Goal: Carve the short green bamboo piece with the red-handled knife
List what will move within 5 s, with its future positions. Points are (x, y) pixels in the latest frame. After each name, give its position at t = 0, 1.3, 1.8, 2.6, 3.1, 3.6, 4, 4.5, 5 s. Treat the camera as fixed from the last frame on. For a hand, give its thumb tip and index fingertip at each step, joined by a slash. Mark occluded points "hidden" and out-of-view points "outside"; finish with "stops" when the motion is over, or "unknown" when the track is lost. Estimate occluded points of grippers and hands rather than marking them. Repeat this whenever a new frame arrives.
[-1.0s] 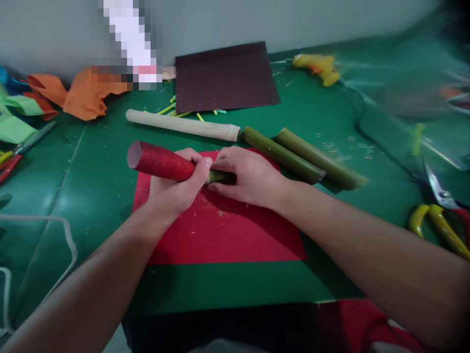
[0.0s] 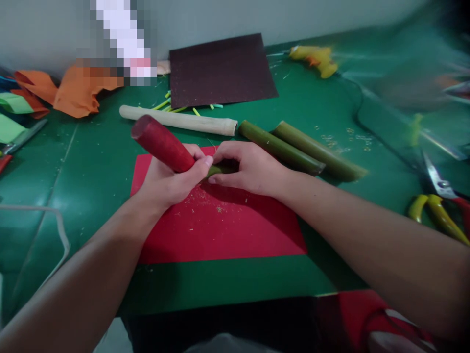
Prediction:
red-handled carving knife: (169, 149) (185, 134) (174, 131) (116, 139) (125, 151) (109, 148) (116, 146) (130, 144) (157, 142)
short green bamboo piece: (215, 171) (217, 171) (213, 172) (205, 176) (197, 182) (199, 162) (209, 171) (205, 184) (213, 180)
left hand: (210, 160)/(205, 175) (215, 155)/(202, 169) (209, 148)/(201, 160) (177, 125)/(174, 147) (169, 134)/(170, 153) (153, 126)/(157, 148) (167, 128)/(167, 147) (183, 133)/(181, 157) (195, 148)/(189, 170)
right hand: (207, 179)/(209, 170) (207, 181)/(213, 170) (208, 181)/(212, 169) (227, 171)/(210, 165) (207, 184)/(201, 176) (189, 222)/(197, 203) (207, 184)/(212, 170) (208, 187)/(216, 183) (211, 191)/(217, 179)

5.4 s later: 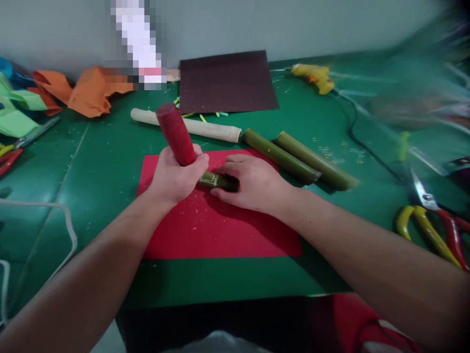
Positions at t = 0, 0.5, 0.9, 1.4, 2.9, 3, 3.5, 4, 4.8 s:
red-handled carving knife: (179, 141) (181, 138) (169, 138) (169, 143) (167, 135) (168, 134) (171, 137) (178, 131) (177, 130)
left hand: (204, 157)/(196, 174) (205, 156)/(196, 173) (204, 151)/(197, 167) (204, 152)/(197, 164) (204, 150)/(197, 164) (204, 151)/(197, 165) (205, 146)/(199, 160) stops

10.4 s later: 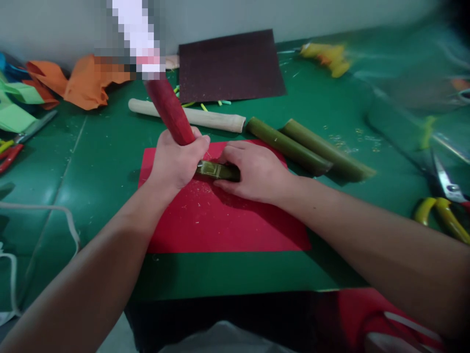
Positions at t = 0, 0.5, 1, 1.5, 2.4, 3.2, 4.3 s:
red-handled carving knife: (173, 116) (176, 115) (184, 121) (198, 117) (172, 111) (182, 114) (202, 110)

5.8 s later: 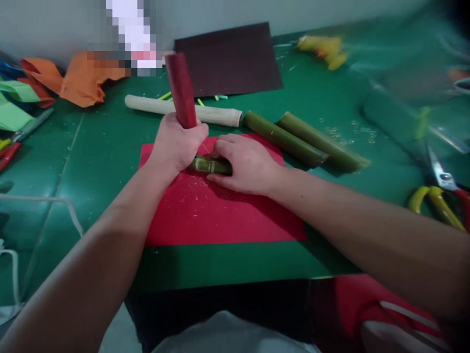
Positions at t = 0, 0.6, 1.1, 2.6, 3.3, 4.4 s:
red-handled carving knife: (184, 101) (189, 104) (180, 103) (176, 103) (192, 110) (169, 105)
left hand: (201, 129)/(195, 139) (204, 136)/(196, 144) (203, 132)/(194, 145) (202, 131)/(193, 145) (207, 140)/(199, 148) (200, 128)/(192, 139)

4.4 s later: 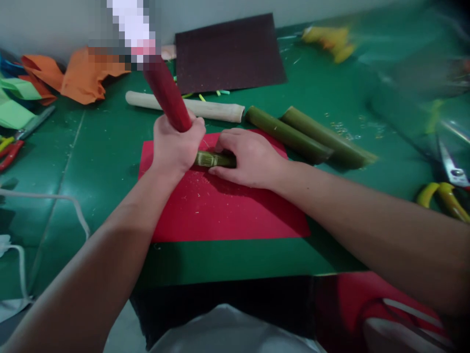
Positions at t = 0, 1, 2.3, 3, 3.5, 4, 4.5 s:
red-handled carving knife: (171, 101) (175, 101) (167, 99) (174, 101) (192, 106) (178, 101) (175, 103)
left hand: (202, 124)/(194, 136) (208, 131)/(196, 146) (205, 122)/(193, 135) (208, 124)/(196, 136) (216, 138)/(204, 147) (210, 130)/(196, 143) (207, 127)/(196, 139)

